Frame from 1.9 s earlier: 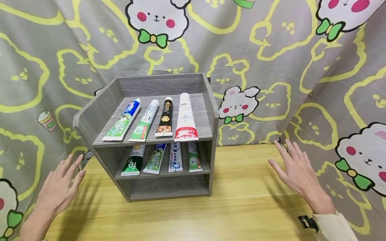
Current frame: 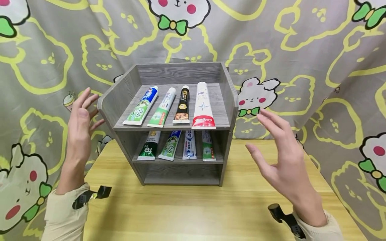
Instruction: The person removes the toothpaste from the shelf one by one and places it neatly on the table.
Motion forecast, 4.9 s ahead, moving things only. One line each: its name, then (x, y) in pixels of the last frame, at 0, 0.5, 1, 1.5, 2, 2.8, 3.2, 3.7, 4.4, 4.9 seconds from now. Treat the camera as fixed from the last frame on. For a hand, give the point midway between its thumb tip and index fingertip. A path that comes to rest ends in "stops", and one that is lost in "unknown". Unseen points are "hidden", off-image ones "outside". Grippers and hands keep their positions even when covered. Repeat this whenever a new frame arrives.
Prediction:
white and red Colgate toothpaste tube: (203, 106) (203, 106) (203, 106) (200, 103) (199, 103) (201, 101) (202, 102) (212, 114) (242, 124) (262, 135)
left hand: (86, 99) (98, 91) (105, 89) (105, 90) stops
right hand: (254, 132) (205, 116) (189, 95) (192, 97) (194, 99) (197, 99) (195, 100) (215, 111) (246, 128) (267, 137)

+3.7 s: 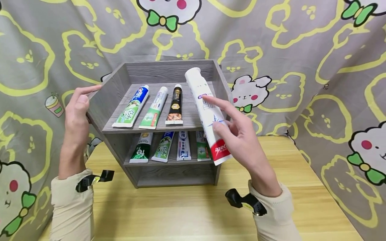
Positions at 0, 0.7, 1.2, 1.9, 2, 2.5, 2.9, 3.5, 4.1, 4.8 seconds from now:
white and red Colgate toothpaste tube: (207, 114) (238, 121) (257, 130) (249, 131) (248, 132) (246, 135) (242, 140) (238, 145) (235, 148) (235, 149)
right hand: (210, 111) (243, 128) (262, 136) (252, 133) (251, 134) (246, 139) (242, 144) (240, 149) (236, 153) (235, 156)

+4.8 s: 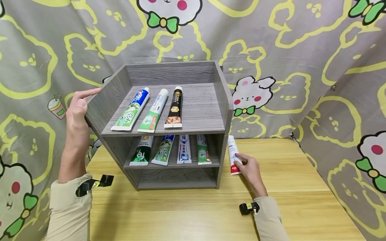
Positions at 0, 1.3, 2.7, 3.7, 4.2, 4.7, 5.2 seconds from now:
right hand: (237, 159) (242, 152) (253, 148) (193, 147) (177, 117) (166, 107) (170, 103)

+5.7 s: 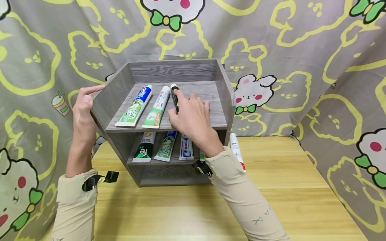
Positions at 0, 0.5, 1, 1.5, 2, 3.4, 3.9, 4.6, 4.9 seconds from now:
black and gold toothpaste tube: (177, 103) (182, 99) (186, 96) (192, 103) (201, 112) (264, 131) (261, 134) (258, 141) (257, 145)
right hand: (174, 100) (179, 94) (181, 99) (192, 102) (203, 119) (269, 140) (265, 140) (261, 145) (259, 148)

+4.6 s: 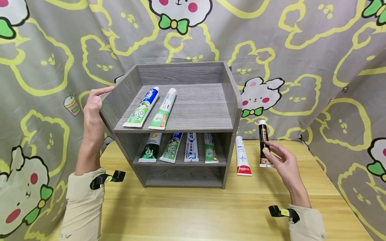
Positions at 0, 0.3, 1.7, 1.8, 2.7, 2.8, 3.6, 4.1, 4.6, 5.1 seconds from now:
black and gold toothpaste tube: (265, 144) (265, 149) (261, 158) stops
right hand: (267, 148) (266, 151) (261, 160) (261, 160) (262, 162) (262, 162) (267, 154) (271, 147) (274, 144) (255, 155)

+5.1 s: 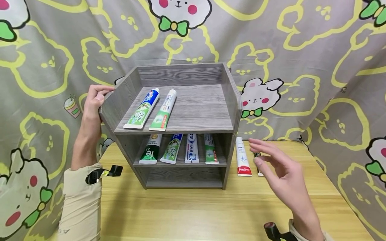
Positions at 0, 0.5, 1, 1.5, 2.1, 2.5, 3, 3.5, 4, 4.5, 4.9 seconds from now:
white and light green toothpaste tube: (165, 110) (165, 110) (165, 110) (165, 110) (164, 109) (164, 109) (168, 104) (172, 103) (181, 92) (189, 98) (194, 106)
right hand: (255, 156) (219, 158) (194, 142) (175, 117) (160, 104) (156, 113) (164, 109) (169, 100) (176, 90) (192, 97) (196, 110)

